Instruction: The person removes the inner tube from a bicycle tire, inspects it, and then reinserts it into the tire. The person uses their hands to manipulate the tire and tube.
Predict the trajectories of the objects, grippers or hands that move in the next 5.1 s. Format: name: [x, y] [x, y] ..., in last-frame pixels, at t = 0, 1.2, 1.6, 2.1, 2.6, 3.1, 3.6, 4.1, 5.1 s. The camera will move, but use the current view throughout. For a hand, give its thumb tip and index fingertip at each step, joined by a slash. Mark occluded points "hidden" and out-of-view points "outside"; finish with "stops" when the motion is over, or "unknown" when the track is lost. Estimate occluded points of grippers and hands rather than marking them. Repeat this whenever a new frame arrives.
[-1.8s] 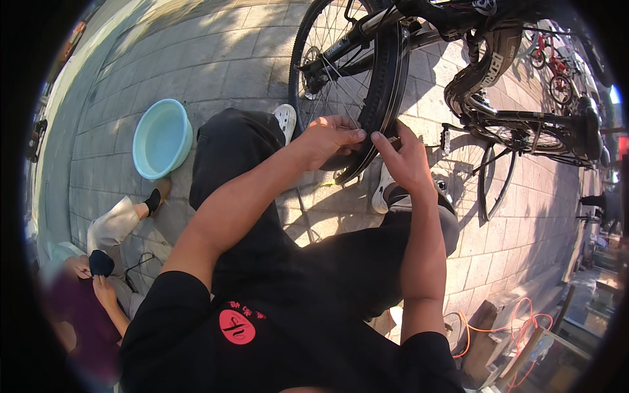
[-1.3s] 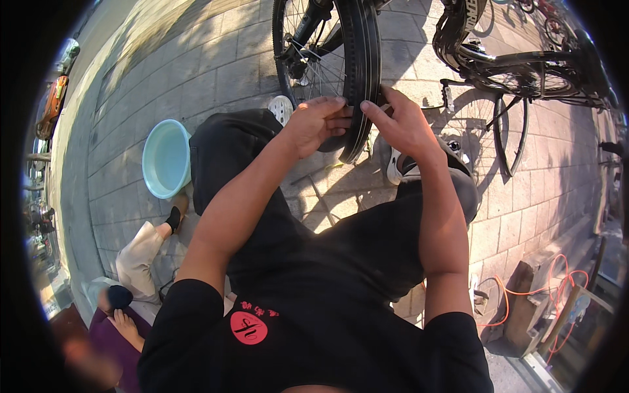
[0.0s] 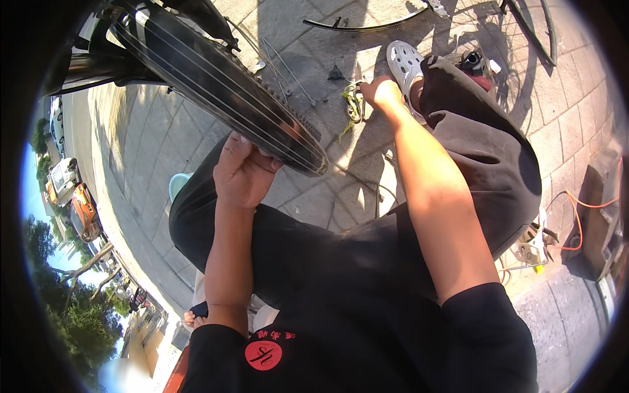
loose black curved fender with silver stripes: [371, 28] [371, 28] [371, 28] [376, 31] outside [363, 150] [307, 83] [268, 198] [260, 6]
left hand: [233, 140]/[258, 122] [228, 185]/[245, 156] [231, 187]/[248, 161] [235, 186]/[254, 162] [262, 110]/[276, 112] [266, 98]/[286, 96] [274, 93]/[298, 94] [277, 95]/[302, 96] [283, 94]/[303, 96]
right hand: [362, 85]/[375, 88] [329, 106]/[334, 108] [338, 58]/[342, 62] [336, 30]/[344, 34] outside [298, 153]/[358, 133] [277, 160]/[290, 140] [291, 245]/[286, 248] [265, 135]/[250, 108]

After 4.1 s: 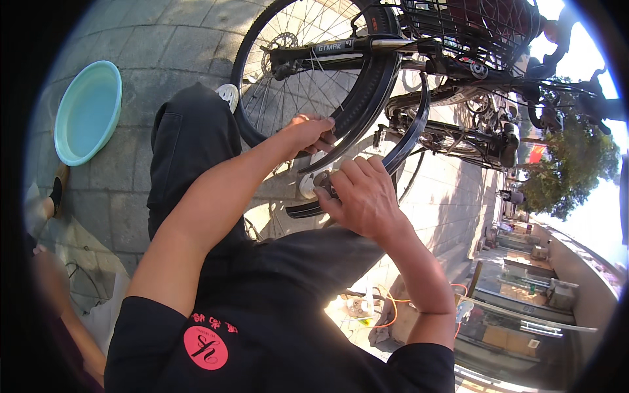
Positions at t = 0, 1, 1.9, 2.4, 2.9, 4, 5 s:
loose black curved fender with silver stripes: [398, 155] [397, 110] [402, 122] [399, 138] [393, 149] [412, 178] [413, 184]
left hand: [332, 121]/[331, 131] [332, 123]/[330, 132] [328, 125]/[324, 135] [325, 140]/[321, 138] [330, 180]/[330, 168] [344, 200]/[344, 186] [331, 197]/[339, 180]
right hand: [326, 189]/[341, 185] [347, 133]/[355, 120] [354, 152]/[356, 131] [343, 174]/[349, 152] [347, 175]/[350, 168] [431, 184]/[420, 178] [377, 186]/[402, 178]

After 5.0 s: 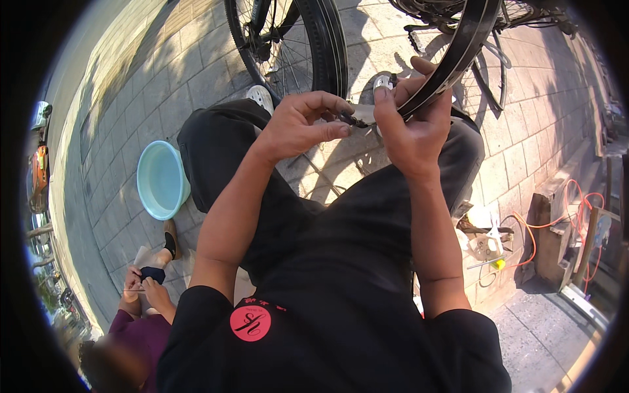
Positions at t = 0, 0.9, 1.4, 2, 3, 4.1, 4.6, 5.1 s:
loose black curved fender with silver stripes: [452, 67] [438, 27] [440, 25] [456, 35] [402, 93] [412, 62] [420, 61] [424, 60]
left hand: [344, 134]/[349, 110] [364, 125]/[364, 113] [367, 125]/[367, 114] [366, 135]/[368, 118] [360, 144]/[366, 127] [355, 121]/[353, 125] [350, 109]/[359, 121] [352, 130]/[364, 124]
right hand: [378, 93]/[411, 65] [386, 100]/[408, 74] [390, 103]/[411, 80] [388, 88]/[412, 68] [385, 92]/[384, 88] [378, 90]/[396, 87] [383, 89]/[400, 90] [387, 87]/[399, 87]

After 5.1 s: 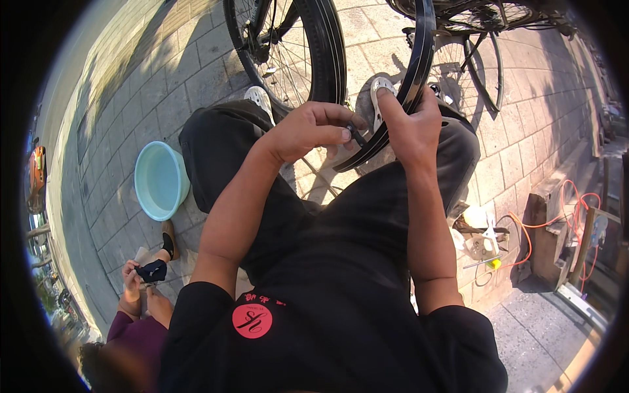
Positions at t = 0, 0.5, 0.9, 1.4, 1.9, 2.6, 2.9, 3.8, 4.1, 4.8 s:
loose black curved fender with silver stripes: [420, 64] [442, 54] [406, 39] [364, 45] [463, 59] [411, 68] [421, 66] [455, 82] [354, 58] [222, 11]
left hand: [349, 134]/[360, 127] [355, 137]/[359, 128] [353, 139]/[351, 133] [352, 139]/[345, 132] [358, 133]/[361, 123] [350, 110]/[354, 118] [353, 110]/[358, 117] [387, 156]/[377, 114] [352, 111]/[335, 62] [296, 109]/[261, 76]
right hand: [383, 92]/[395, 91] [381, 101]/[401, 87] [367, 110]/[390, 96] [362, 124]/[388, 104] [392, 106]/[410, 97] [380, 86]/[389, 86] [386, 87]/[395, 82] [439, 89]/[427, 66] [477, 97]/[459, 96] [437, 202]/[429, 207]

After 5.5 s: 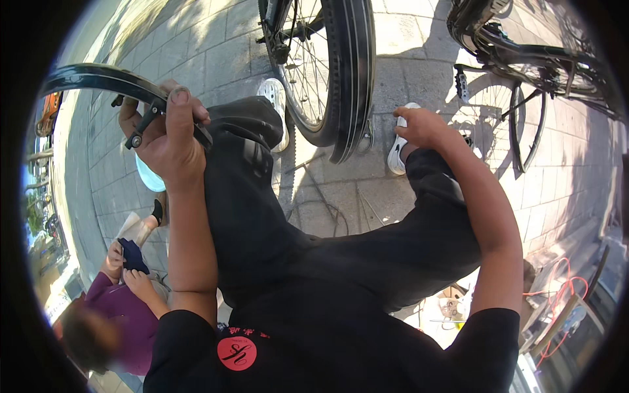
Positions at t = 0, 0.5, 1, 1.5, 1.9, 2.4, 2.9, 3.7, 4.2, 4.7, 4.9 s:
loose black curved fender with silver stripes: [84, 76] [130, 106] [139, 78] [119, 82] [116, 99] [115, 100] [121, 94] [129, 78] [118, 91] [131, 69] [101, 61]
black triangular three-way hex wrench: hidden hidden [384, 104] [428, 116] [214, 190] [216, 179] [229, 180] [245, 161] [225, 163] [239, 158] [262, 179]
left hand: [181, 95]/[143, 84] [136, 123]/[139, 94] [182, 96]/[147, 78] [205, 120]/[169, 117] [209, 146]/[188, 125] [204, 140]/[189, 124] [214, 127]/[199, 119] [228, 125]/[218, 115] [222, 137]/[202, 121] [229, 117]/[214, 108] [233, 123]/[206, 123]
right hand: [400, 128]/[398, 113] [362, 125]/[364, 117] [390, 94]/[381, 92] [437, 103]/[440, 99] [193, 193]/[204, 169] [190, 182]/[207, 162] [204, 168]/[219, 159] [211, 175]/[233, 105] [204, 163]/[222, 127] [214, 159]/[238, 129] [231, 147]/[253, 151]

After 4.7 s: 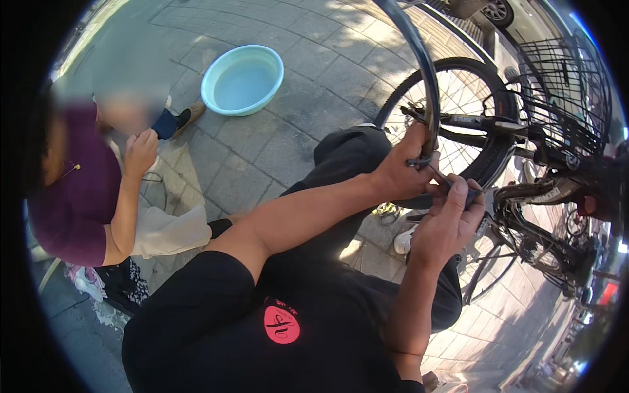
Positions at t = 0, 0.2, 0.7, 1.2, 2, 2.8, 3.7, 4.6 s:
loose black curved fender with silver stripes: [422, 57] [425, 24] [444, 14] [480, 34] [480, 40] [484, 59] [462, 95] [474, 55]
black triangular three-way hex wrench: [462, 194] [447, 208] [463, 211] [454, 213] [453, 206] [450, 199] [454, 214] [443, 212]
left hand: [438, 158]/[434, 145] [436, 164]/[433, 150] [437, 177]/[437, 153] [435, 185]/[439, 165] [440, 189]/[441, 166] [434, 190]/[438, 169] [439, 185]/[438, 174] [437, 180]/[434, 164]
right hand: [463, 185]/[462, 179] [462, 185]/[450, 191] [458, 189]/[453, 195] [443, 206]/[447, 197] [463, 192]/[446, 198] [454, 205]/[452, 187] [437, 196]/[428, 205] [450, 196]/[437, 202]

